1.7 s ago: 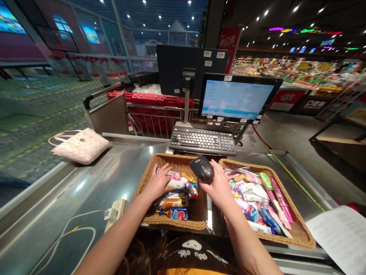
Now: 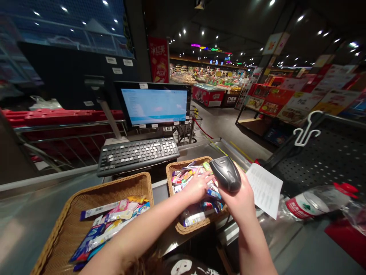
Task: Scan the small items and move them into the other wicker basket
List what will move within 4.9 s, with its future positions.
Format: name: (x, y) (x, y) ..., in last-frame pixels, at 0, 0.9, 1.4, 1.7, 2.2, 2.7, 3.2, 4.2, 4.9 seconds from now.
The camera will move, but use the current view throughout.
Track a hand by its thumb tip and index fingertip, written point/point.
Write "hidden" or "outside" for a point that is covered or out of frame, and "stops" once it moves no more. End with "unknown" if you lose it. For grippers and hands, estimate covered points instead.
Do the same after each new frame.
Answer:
black barcode scanner: (226, 174) (180, 165) (154, 167) (139, 173) (130, 179) (129, 184) (137, 187) (213, 173) (218, 169)
blue candy pack: hidden (140, 150) (122, 148) (120, 151) (111, 159) (117, 173) (121, 209) (117, 217) (117, 217)
right hand: (219, 183)/(226, 166) (173, 176)/(184, 149) (155, 181)/(151, 162) (144, 187)/(136, 170) (135, 192)/(128, 178) (136, 197)/(128, 182) (142, 200)/(135, 186) (209, 183)/(215, 166) (213, 176)/(220, 162)

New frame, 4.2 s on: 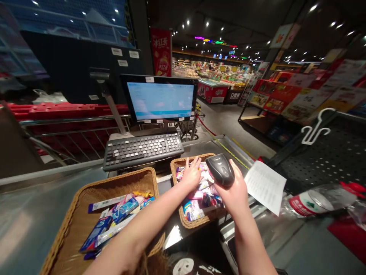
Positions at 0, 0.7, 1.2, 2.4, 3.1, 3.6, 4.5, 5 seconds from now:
black barcode scanner: (220, 170) (225, 166) (204, 163) (157, 170) (136, 179) (125, 191) (166, 181) (220, 173)
white and blue candy stick pack: hidden (201, 166) (173, 149) (124, 145) (107, 180) (102, 206) (98, 223) (98, 223)
left hand: (203, 177)/(203, 172) (193, 174)/(195, 174) (160, 153)/(161, 151) (113, 153)/(116, 146) (96, 190)/(100, 186) (90, 218)/(93, 217) (160, 190)/(163, 177) unknown
right hand: (216, 180)/(222, 163) (220, 173)/(228, 159) (199, 173)/(207, 153) (161, 183)/(157, 163) (141, 193)/(133, 177) (132, 204)/(123, 191) (165, 195)/(164, 173) (216, 183)/(222, 164)

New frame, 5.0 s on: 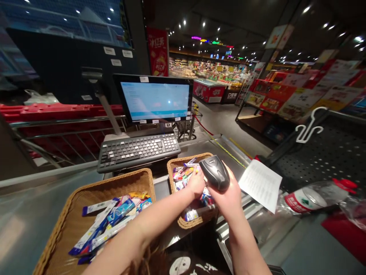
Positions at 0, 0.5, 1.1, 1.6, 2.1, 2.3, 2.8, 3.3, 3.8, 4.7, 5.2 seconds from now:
black barcode scanner: (215, 173) (222, 169) (219, 171) (219, 170) (186, 169) (171, 170) (154, 175) (144, 176) (138, 181) (169, 178) (224, 175)
white and blue candy stick pack: hidden hidden (200, 171) (194, 163) (160, 137) (145, 137) (118, 143) (116, 167) (107, 201) (92, 236) (92, 236)
right hand: (212, 183)/(217, 164) (217, 179)/(223, 163) (214, 181)/(221, 164) (210, 179)/(223, 159) (183, 180)/(187, 157) (172, 183)/(167, 163) (157, 188)/(150, 168) (148, 190)/(141, 172) (141, 194)/(137, 175) (167, 191)/(166, 175) (216, 185)/(224, 168)

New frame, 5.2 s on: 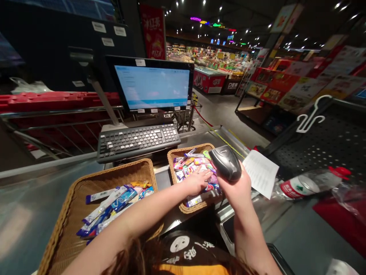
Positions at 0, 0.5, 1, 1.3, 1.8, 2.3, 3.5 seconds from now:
black barcode scanner: (225, 163) (232, 163) (218, 153) (195, 151) (145, 166) (141, 171) (135, 175)
red and blue candy pack: hidden (201, 165) (179, 147) (154, 133) (121, 133) (117, 135) (123, 185)
right hand: (218, 172)/(226, 157) (224, 172)/(233, 155) (207, 165)/(222, 142) (185, 163)/(198, 132) (152, 180)/(141, 159) (147, 185)/(134, 166) (138, 189)/(133, 171)

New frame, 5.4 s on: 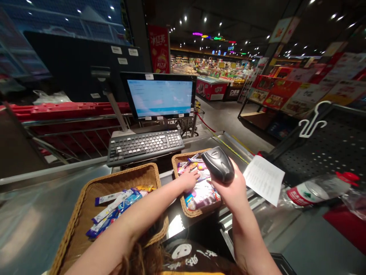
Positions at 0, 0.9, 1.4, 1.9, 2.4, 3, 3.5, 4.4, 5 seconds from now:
black barcode scanner: (218, 164) (215, 161) (170, 171) (154, 177) (149, 175) (142, 180) (134, 191) (215, 160) (216, 158)
pink candy stick pack: hidden (186, 158) (149, 142) (133, 145) (129, 157) (121, 189) (118, 206) (114, 210) (114, 210)
flat pink candy packet: hidden hidden hidden hidden hidden hidden hidden (202, 171) (191, 167)
left hand: (189, 191)/(194, 189) (177, 159)/(181, 156) (135, 146)/(138, 141) (115, 150)/(119, 145) (110, 164)/(114, 159) (110, 198)/(111, 197) (107, 218)/(108, 218) (198, 183)/(200, 168) (182, 174)/(182, 163)
right hand: (212, 175)/(219, 156) (209, 172)/(218, 151) (174, 183)/(166, 161) (160, 190)/(147, 172) (154, 188)/(145, 170) (145, 193)/(141, 177) (140, 203)/(133, 192) (210, 169)/(214, 154) (211, 166)/(215, 154)

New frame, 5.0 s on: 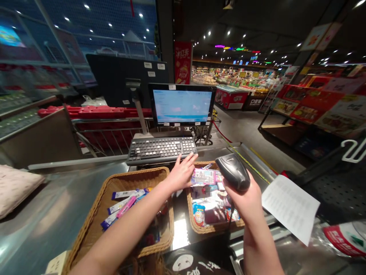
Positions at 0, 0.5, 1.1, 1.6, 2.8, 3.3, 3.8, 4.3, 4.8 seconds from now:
black barcode scanner: (233, 172) (200, 170) (184, 171) (182, 171) (159, 178) (183, 172) (228, 172) (232, 172) (217, 178)
flat pink candy packet: (204, 177) (161, 154) (146, 153) (143, 155) (134, 213) (142, 205) stops
left hand: (193, 183)/(195, 172) (148, 163)/(149, 147) (133, 161)/(133, 145) (132, 165)/(131, 148) (121, 225)/(128, 205) (158, 195)/(157, 179) (203, 203)/(204, 203) unknown
right hand: (226, 180)/(231, 168) (197, 181)/(198, 163) (184, 183)/(182, 165) (183, 183)/(180, 166) (161, 191)/(158, 178) (180, 184)/(180, 173) (221, 182)/(226, 167) (225, 184)/(231, 167) (214, 189)/(215, 164)

